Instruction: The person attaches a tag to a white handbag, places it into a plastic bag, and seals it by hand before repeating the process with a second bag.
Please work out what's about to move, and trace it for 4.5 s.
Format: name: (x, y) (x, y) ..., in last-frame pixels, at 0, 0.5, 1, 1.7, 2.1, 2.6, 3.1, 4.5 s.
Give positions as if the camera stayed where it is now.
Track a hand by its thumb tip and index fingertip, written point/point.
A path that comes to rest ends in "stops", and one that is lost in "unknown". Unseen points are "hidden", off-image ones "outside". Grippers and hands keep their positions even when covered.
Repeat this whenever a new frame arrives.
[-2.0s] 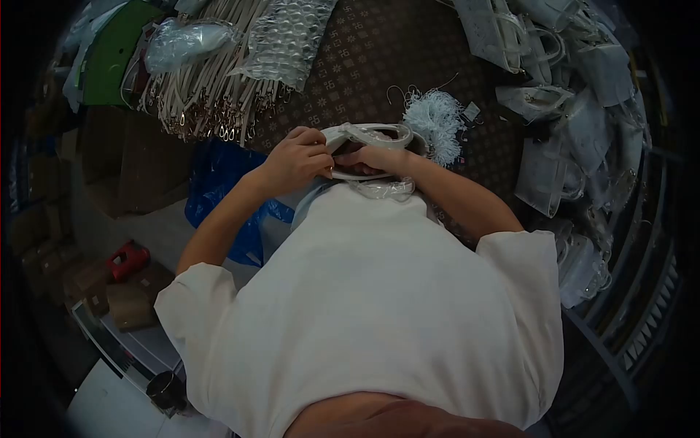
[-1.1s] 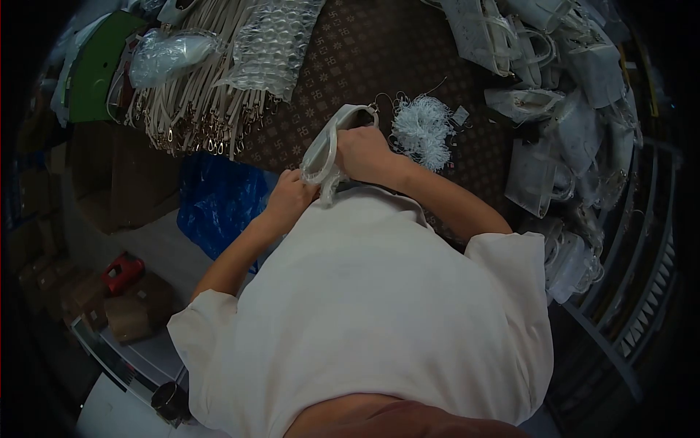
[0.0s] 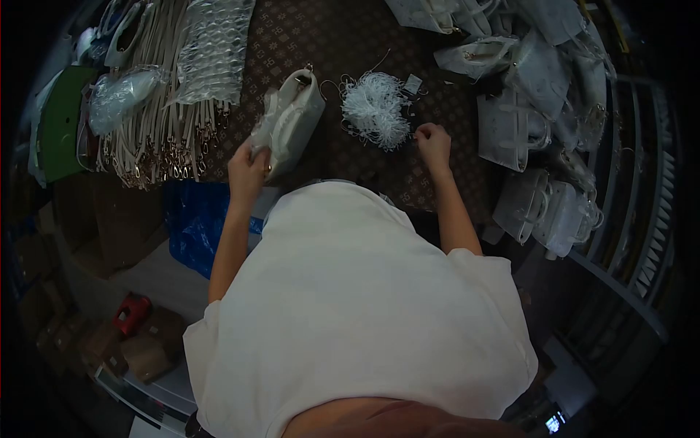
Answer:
white handbag: (289, 123) (280, 77) stops
dark hang tag: hidden (411, 138) (416, 142) (435, 91) (436, 108) (418, 123) (378, 136) (280, 127)
single white tag string: (411, 134) (430, 123) (468, 183) (469, 137) (464, 112) (443, 126) (398, 138) (297, 118)
left hand: (268, 151)/(264, 142) (250, 126)/(247, 113) (419, 142)/(419, 128) (438, 99)/(434, 93) (454, 119)/(456, 108) (432, 136)/(439, 122) (387, 148)/(393, 134) (287, 122)/(283, 112)
right hand: (416, 131)/(419, 129) (454, 147)/(457, 147) (456, 140)/(461, 139) (472, 137)/(468, 140) (463, 116)/(467, 117) (445, 132)/(442, 132) (402, 143)/(400, 145) (310, 126)/(306, 121)

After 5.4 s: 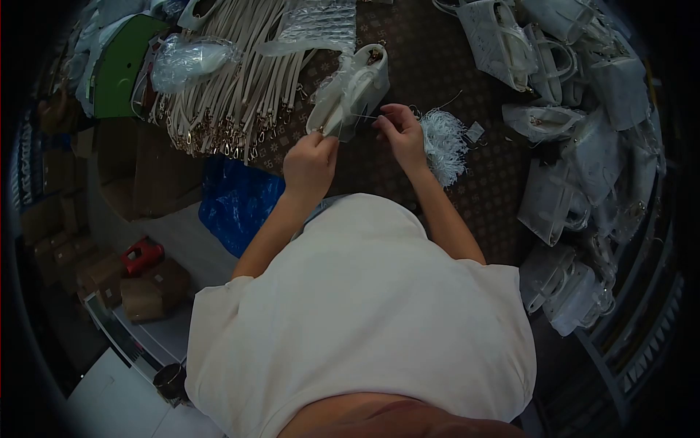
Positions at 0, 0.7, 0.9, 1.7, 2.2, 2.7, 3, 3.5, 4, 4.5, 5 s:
white handbag: (352, 92) (352, 92) (352, 92) (352, 92) (349, 94) (405, 47) (594, 10) (630, 63) (611, 31) stops
white handbag: hidden hidden hidden hidden hidden outside outside outside outside (355, 150) (358, 163)
coiled strap in clear pouch: outside outside outside outside outside outside outside outside outside (458, 38) (349, 173)
single white tag string: (359, 117) (347, 127) (347, 127) (346, 129) hidden hidden hidden hidden hidden hidden hidden
left hand: (332, 146)/(333, 140) (339, 145)/(343, 142) (340, 142)/(346, 140) (345, 146)/(352, 145) (336, 156)/(340, 155) (301, 138)/(304, 139) (263, 56)/(270, 59) (210, 13)/(209, 10) (214, 25)/(223, 15) (315, 174)/(334, 151) (339, 192)/(338, 127)
right hand: (380, 117)/(379, 110) (360, 149)/(358, 138) (357, 153)/(358, 139) (354, 152)/(357, 144) (387, 89)/(390, 80) (432, 17)/(444, 16) unknown

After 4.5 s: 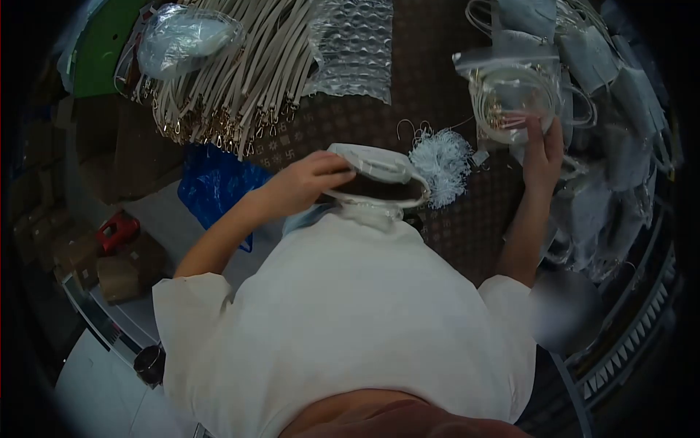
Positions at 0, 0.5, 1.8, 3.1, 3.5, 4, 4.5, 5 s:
white handbag: (375, 181) (376, 193) (388, 192) (377, 184) (377, 184) (377, 184) (383, 183) (382, 179)
clear bubble wrap sheet: (352, 49) (352, 49) (352, 49) (312, 78) (364, 68) (380, 45) (534, 154) (355, 190)
coiled strap in clear pouch: (512, 96) (363, 197) hidden hidden hidden hidden hidden hidden
left hand: (327, 195)/(351, 176) (349, 215)/(362, 156) (357, 208)/(373, 174) (279, 130)/(285, 122) (320, 83)/(319, 86) (352, 73)/(336, 48) (344, 208)/(363, 189) (349, 211)/(370, 175)
right hand: (533, 118)/(523, 117) (388, 197)/(381, 186) (475, 156)/(479, 155) (295, 128)/(296, 133) (409, 70)/(413, 71) (385, 65)/(396, 53) (519, 201)/(532, 185) (373, 190)/(369, 181)

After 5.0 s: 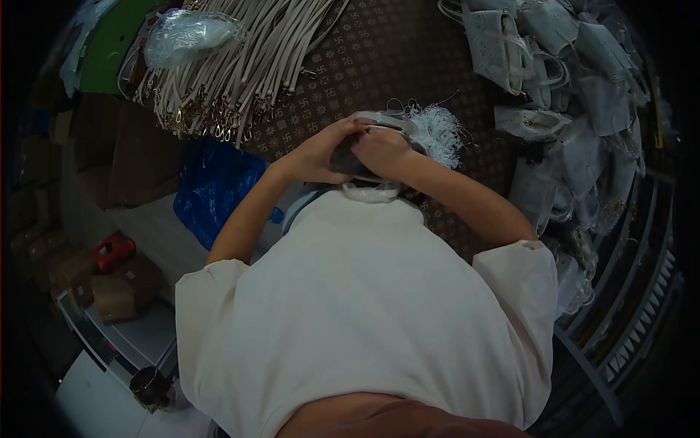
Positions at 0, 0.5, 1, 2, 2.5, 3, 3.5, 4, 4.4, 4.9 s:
white handbag: (377, 153) (372, 161) (374, 158) (368, 164) (351, 144) (367, 134) (371, 144) (371, 140) (353, 83) (350, 77)
left hand: (348, 170)/(366, 127) (333, 150)/(344, 135) (337, 162)/(342, 158) (331, 173)/(335, 166) (317, 179)/(316, 173) (344, 180)/(343, 172) (342, 187)/(341, 180) (347, 158)/(346, 143) (328, 96)/(321, 90) (425, 147)/(437, 105)
right hand: (369, 155)/(365, 148) (353, 165)/(350, 158) (344, 165)/(343, 154) (340, 161)/(338, 161) (366, 130)/(373, 125) (360, 144)/(366, 133) (388, 116)/(396, 110) (414, 170)/(419, 169) (442, 172)/(451, 168) (445, 137)/(456, 127)

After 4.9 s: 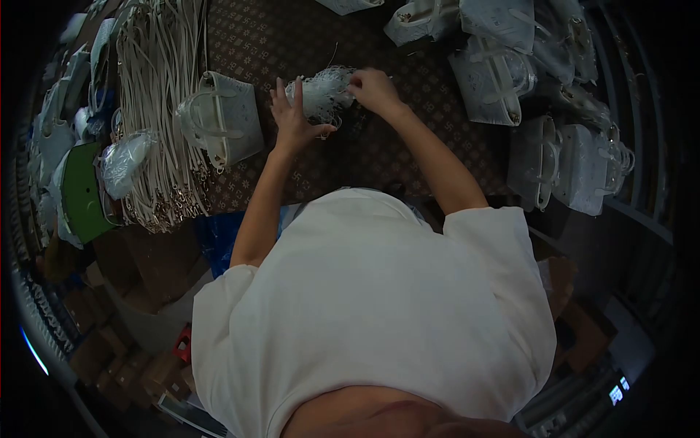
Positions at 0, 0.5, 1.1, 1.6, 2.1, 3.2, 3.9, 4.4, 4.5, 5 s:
bundle of white tag strings: (325, 95) (320, 69) (311, 66) (328, 47) (297, 69) (325, 88) stops
dark hang tag: hidden (395, 135) (395, 135) (395, 135) (395, 135) (371, 132) (288, 162) (245, 178) (241, 173) (238, 153)
single white tag string: hidden hidden (387, 77) (461, 144) (458, 124) (383, 127) (292, 141) (247, 163) (241, 164) (216, 127)
left hand: (328, 119)/(301, 79) (309, 69)/(312, 50) (307, 73)/(313, 51) (313, 57)/(322, 27) (291, 75)/(293, 53) (374, 130)/(371, 121) (285, 163)/(285, 148) (235, 173)/(229, 164) (232, 172)/(227, 163) (209, 150)/(206, 144)
right hand: (342, 96)/(349, 78) (407, 120)/(412, 112) (414, 97)/(418, 96) (434, 106)/(437, 104) (457, 120)/(453, 121) (390, 126)/(395, 125) (295, 148)/(299, 148) (257, 166)/(257, 154) (253, 166)/(249, 157) (226, 121)/(225, 116)

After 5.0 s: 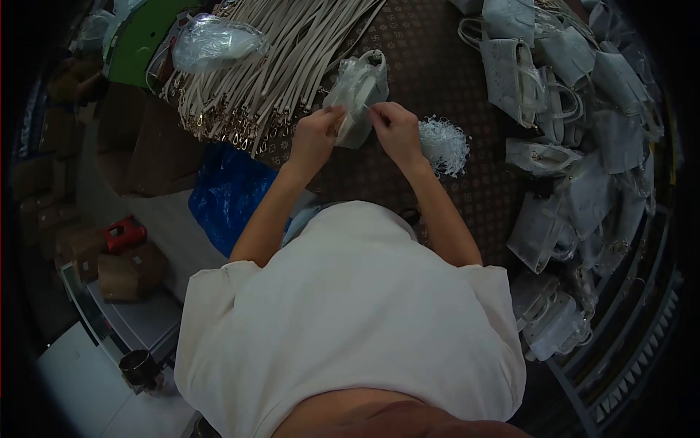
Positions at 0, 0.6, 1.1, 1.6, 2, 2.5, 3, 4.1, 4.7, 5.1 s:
white handbag: (359, 96) (359, 96) (359, 96) (359, 96) (359, 96) (359, 96) (359, 96) (360, 98) (461, 81) (461, 79)
bundle of white tag strings: (442, 146) (442, 146) (442, 146) (442, 146) (442, 146) (442, 146) (442, 146) (437, 144) (430, 157) (378, 105)
dark hang tag: (363, 149) (362, 126) (366, 148) (365, 129) (365, 128) (364, 127) (364, 128) (369, 128) hidden hidden
single white tag string: (361, 109) (353, 114) (358, 132) (362, 130) (363, 131) (362, 131) (362, 132) hidden hidden hidden
left hand: (338, 122)/(341, 114) (345, 118)/(344, 114) (362, 169)/(361, 167) (357, 140)/(360, 140) (359, 144)/(364, 143) (359, 145)/(364, 142) (358, 147)/(361, 146) (326, 142)/(313, 130) (429, 82)/(416, 69) (304, 152)/(306, 149)
right hand: (372, 113)/(373, 107) (363, 114)/(363, 110) (376, 145)/(375, 144) (371, 155)/(375, 146) (368, 152)/(374, 146) (369, 153)/(375, 149) (369, 153)/(373, 149) (429, 149)/(437, 129) (426, 159)/(432, 146) (371, 107)/(377, 89)

